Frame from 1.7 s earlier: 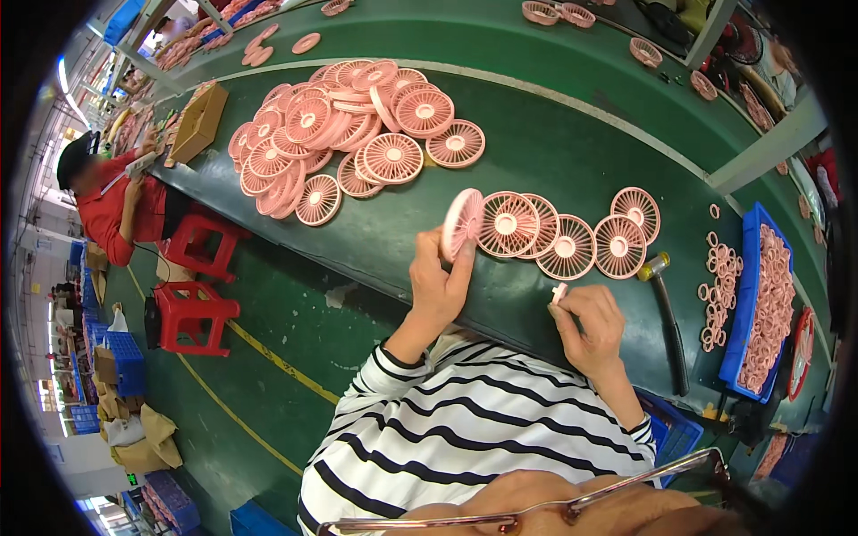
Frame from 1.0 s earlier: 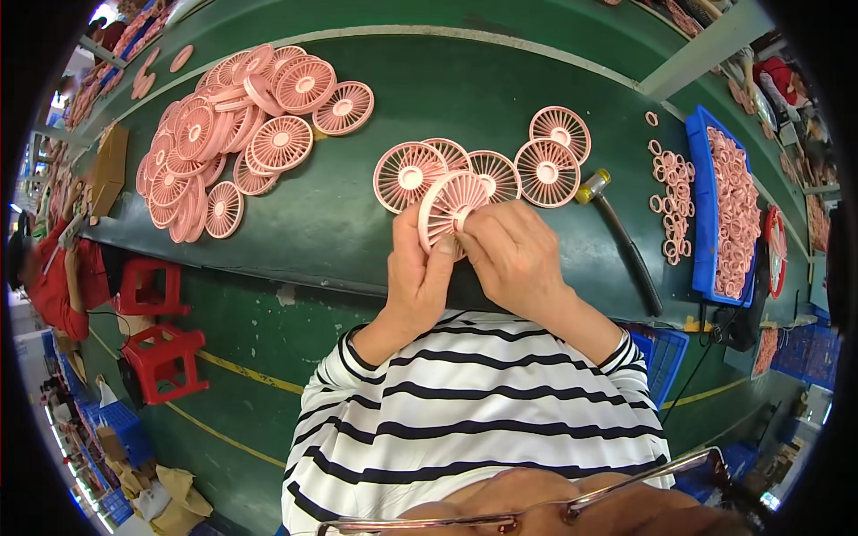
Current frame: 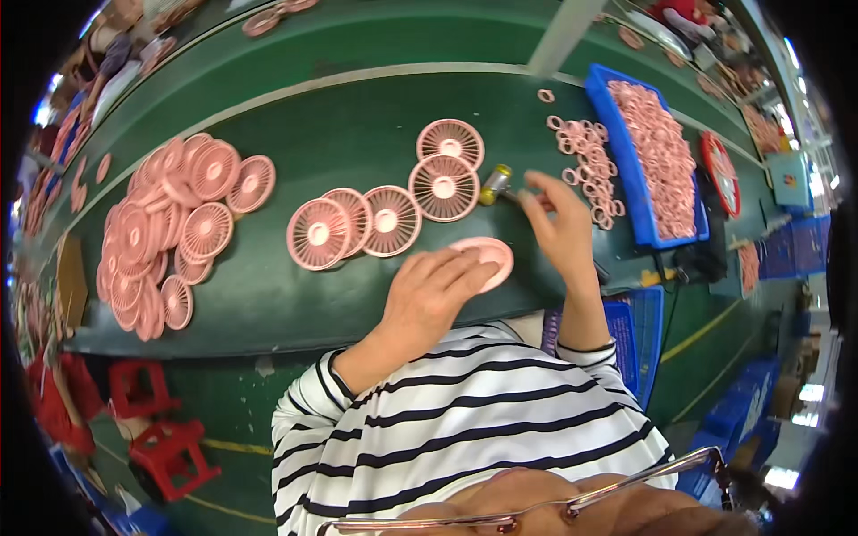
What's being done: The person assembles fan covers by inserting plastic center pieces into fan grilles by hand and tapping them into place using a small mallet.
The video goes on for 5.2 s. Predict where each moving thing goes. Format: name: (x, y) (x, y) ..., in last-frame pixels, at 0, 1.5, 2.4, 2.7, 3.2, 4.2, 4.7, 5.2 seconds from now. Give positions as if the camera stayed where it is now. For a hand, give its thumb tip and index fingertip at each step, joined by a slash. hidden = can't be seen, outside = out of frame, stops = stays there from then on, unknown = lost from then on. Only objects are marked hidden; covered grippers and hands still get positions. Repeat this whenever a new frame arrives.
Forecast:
pink fan grille: (214, 170) (432, 233) (451, 286) (276, 256) stops
pink fan grille: (206, 230) (206, 230) (206, 230) (206, 230) (215, 237) (421, 246) (414, 245) (445, 281)
small pink plastic center ring: hidden hidden hidden hidden (588, 198) (427, 250) (417, 246) hidden
left hand: (468, 293)/(486, 262) (391, 232)/(404, 204) (442, 297)/(434, 244) (288, 266)/(267, 241) (246, 235)/(206, 228) (387, 251)/(394, 231) (399, 257)/(393, 235) (381, 273)/(375, 237)
right hand: (527, 203)/(533, 182) (446, 263)/(462, 255) (452, 312)/(433, 281) (577, 204)/(591, 197) (582, 200)/(584, 202) (430, 267)/(435, 258) (430, 271)/(427, 259) (409, 302)/(408, 286)

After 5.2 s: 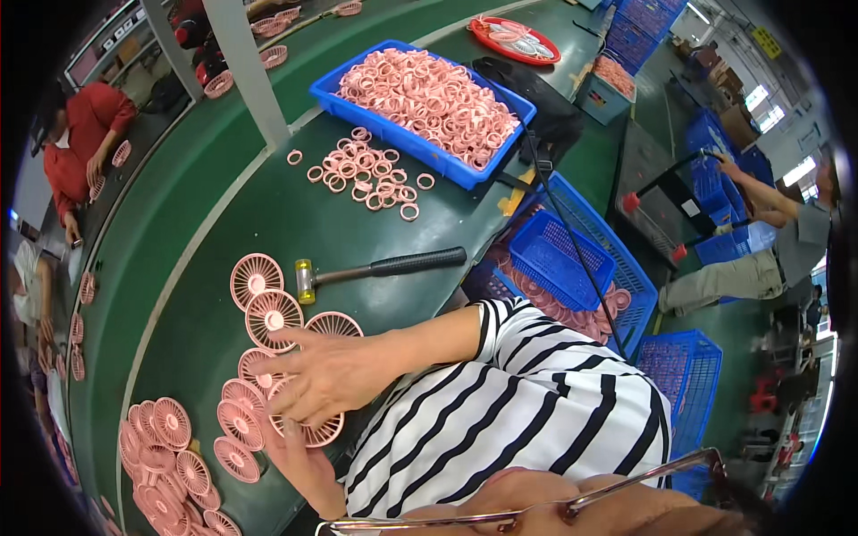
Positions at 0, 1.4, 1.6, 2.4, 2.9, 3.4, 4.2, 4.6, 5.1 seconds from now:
pink fan grille: (306, 409) (221, 496) (225, 470) stops
pink fan grille: (193, 472) (193, 472) (193, 472) (190, 472) (235, 416) (263, 386) (294, 408) (304, 413) (223, 506)
small pink plastic center ring: hidden hidden hidden (393, 204) (307, 320) (278, 373) hidden hidden hidden
left hand: (286, 421)/(267, 396) (236, 492)/(220, 493) (242, 465)/(223, 459) (188, 470)/(182, 480) (247, 420)/(232, 418) (282, 397)/(260, 379) (306, 401)/(286, 375) (327, 404)/(297, 383) (240, 495)/(221, 494)
right hand: (315, 427)/(306, 416) (369, 229)/(374, 208) (401, 205)/(411, 200) (390, 206)/(397, 205) (319, 334)/(314, 328) (299, 381)/(284, 377) (319, 398)/(296, 394) (334, 387)/(297, 359) (378, 263)/(366, 238)

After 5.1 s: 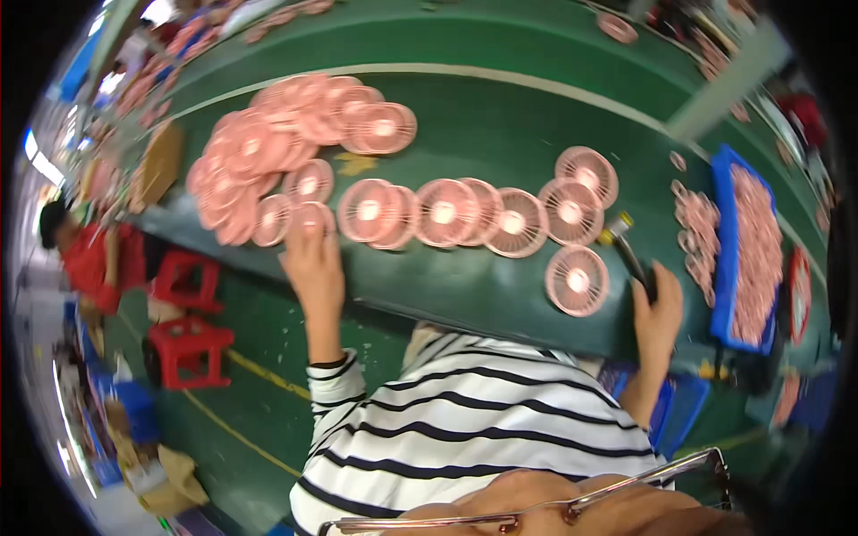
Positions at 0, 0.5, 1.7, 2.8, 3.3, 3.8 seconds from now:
small yellow-headed mallet: (635, 265) (650, 288) (612, 354) (626, 327) (669, 290) (611, 276)
pink fan grille: (570, 212) (570, 212) (589, 221) (674, 244) stops
pink fan grille: (586, 177) (586, 177) (586, 177) (586, 179) (580, 242) (583, 253)
left hand: (327, 236)/(314, 214) (541, 310)/(558, 261) (570, 249)/(581, 178) (579, 227)/(593, 156) (577, 275)/(595, 193) (560, 278)/(589, 190)
right hand: (638, 282)/(653, 261) (650, 305)/(652, 306) (627, 366)/(618, 340) (633, 342)/(626, 314) (658, 316)/(662, 281) (618, 299)/(614, 266)

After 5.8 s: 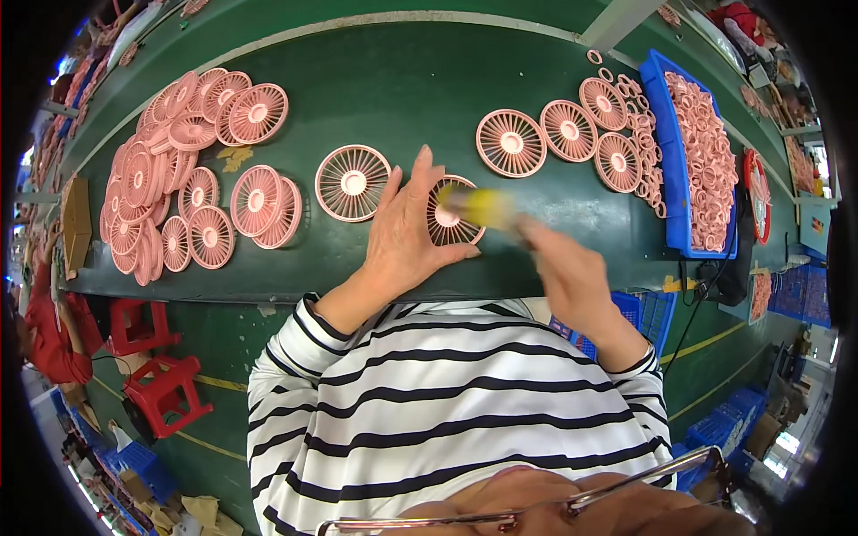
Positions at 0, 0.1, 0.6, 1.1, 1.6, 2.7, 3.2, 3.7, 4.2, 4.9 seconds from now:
small yellow-headed mallet: (516, 228) (497, 228) (493, 235) (420, 212) (437, 203) (414, 197) (330, 237) (346, 206) (301, 241) (465, 157)
pink fan grille: (449, 214) (452, 214) (474, 158) stops
pink fan grille: (353, 182) (353, 182) (382, 206) (379, 204) (352, 111) stops
pink fan grille: (276, 212) (276, 212) (276, 212) (276, 212) (276, 212) (278, 206) (333, 222) (344, 188) (333, 160) (333, 160)
pink fan grille: (257, 200) (257, 200) (257, 200) (257, 200) (296, 196) (408, 169) (403, 157) stops
pink fan grille: (210, 237) (210, 237) (210, 237) (210, 237) (210, 237) (210, 237) (210, 237) (205, 239) (289, 253) (310, 247)
left hand: (468, 251)/(429, 150) (448, 243)/(403, 153) (411, 234)/(363, 158) (364, 216)/(316, 171) (306, 204)/(295, 169) (319, 208)/(273, 176) (365, 243)/(285, 193) (268, 231)/(221, 206) (346, 262)/(285, 217) (329, 257)/(298, 222)
right hand: (529, 255)/(512, 217) (526, 254)/(508, 218) (506, 246)/(487, 205) (472, 225)/(449, 198) (477, 211)/(464, 192) (478, 212)/(459, 179) (415, 243)/(382, 212) (422, 220)/(396, 186) (404, 250)/(366, 211) (497, 195)/(484, 163)

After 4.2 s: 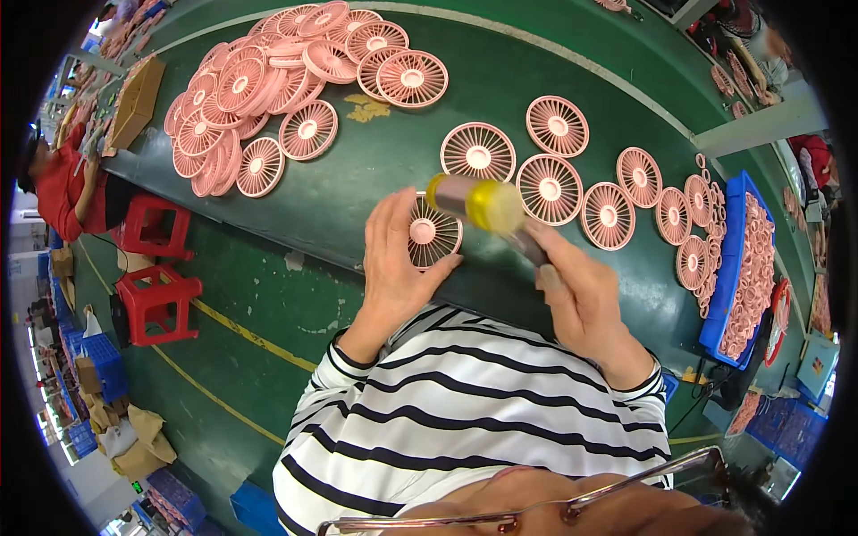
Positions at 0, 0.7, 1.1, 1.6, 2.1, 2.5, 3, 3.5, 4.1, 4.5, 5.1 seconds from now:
small yellow-headed mallet: (523, 241) (642, 228) (702, 248) (662, 277) (635, 121) (671, 114) (664, 183) stops
pink fan grille: (698, 201) (698, 201) (684, 205) (646, 193) (680, 74) outside stops
pink fan grille: (693, 263) (693, 263) (693, 263) (703, 259) (696, 103) (639, 29) stops
pink fan grille: (673, 216) (673, 216) (655, 233) (612, 270) (611, 129) (645, 57) (632, 22) outside stops
pink fan grille: (639, 177) (639, 177) (639, 177) (639, 177) (647, 52) outside stops
pink fan grille: (607, 216) (607, 216) (607, 216) (607, 216) (641, 82) outside stops
pink fan grille: (556, 126) (556, 126) (556, 126) (556, 126) (597, 10) outside stops
pink fan grille: (479, 158) (479, 158) (479, 158) (463, 137) (507, 22) outside stops
pink fan grille: (550, 189) (550, 189) (550, 189) (550, 189) (601, 39) outside stops
pink fan grille: (424, 230) (446, 233) (456, 227) (547, 225) (608, 66) (643, 29) (598, 2) outside stops
pink fan grille: (412, 79) (412, 79) (412, 79) (412, 79) (412, 79) (412, 79) (412, 79) (416, 80) (447, 147) (437, 147) (559, 195)
pink fan grille: (386, 75) (386, 75) (386, 75) (386, 75) (386, 75) (386, 75) (386, 75) (410, 108) (441, 154) (442, 169) (442, 169)
left hand: (445, 256)/(412, 190) (427, 245)/(416, 199) (426, 227)/(419, 190) (495, 255)/(497, 160) (562, 100)/(550, 48) (576, 82)/(583, 61) (590, 68)/(587, 40) (458, 72)/(419, 30) (451, 146)/(445, 97) (438, 146)/(429, 130) (540, 200)/(544, 190)
right hand: (533, 273)/(524, 226) (612, 254)/(611, 223) (674, 255)/(680, 241) (630, 280)/(645, 283) (606, 127)/(621, 123) (636, 121)/(647, 127) (682, 161)/(689, 167) (619, 167)/(621, 175) (609, 178)/(620, 175) (611, 211)/(618, 202) (557, 211)/(565, 210)

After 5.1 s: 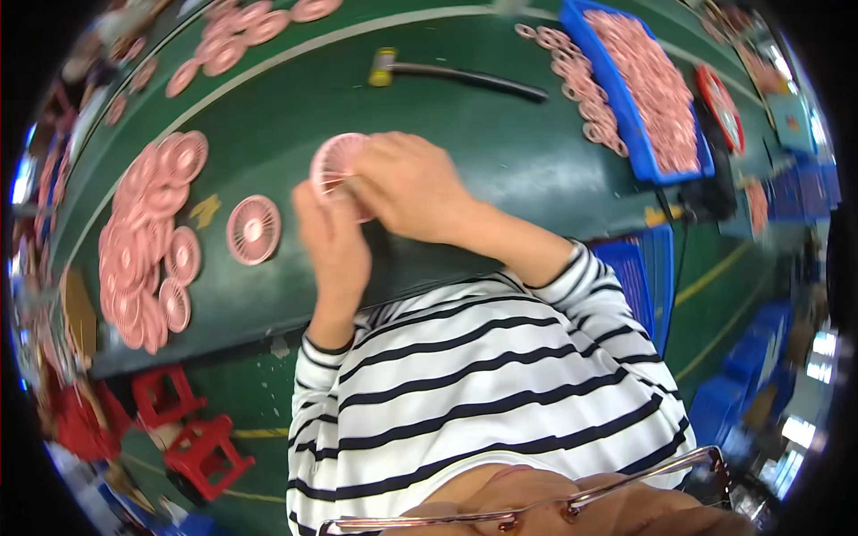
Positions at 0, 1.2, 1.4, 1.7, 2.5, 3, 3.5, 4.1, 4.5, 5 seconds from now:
pink fan grille: (346, 174) (378, 204) stops
small pink plastic center ring: hidden hidden (517, 112) (479, 136) outside (360, 15) outside (336, 18) (332, 16) hidden
left hand: (336, 190)/(338, 179) (326, 217)/(290, 188) (294, 221)/(250, 198) (254, 220)/(239, 209) (535, 218)/(518, 190) (460, 107)/(467, 115) (295, 12)/(299, 26) outside (331, 2)/(345, 0) (318, 14)/(328, 9)
right hand: (358, 186)/(364, 179) (564, 87)/(568, 90) (520, 112)/(523, 117) (483, 130)/(496, 127) outside (344, 15)/(351, 22) outside (334, 28)/(344, 26) (329, 31)/(335, 24) (293, 139)/(284, 145)

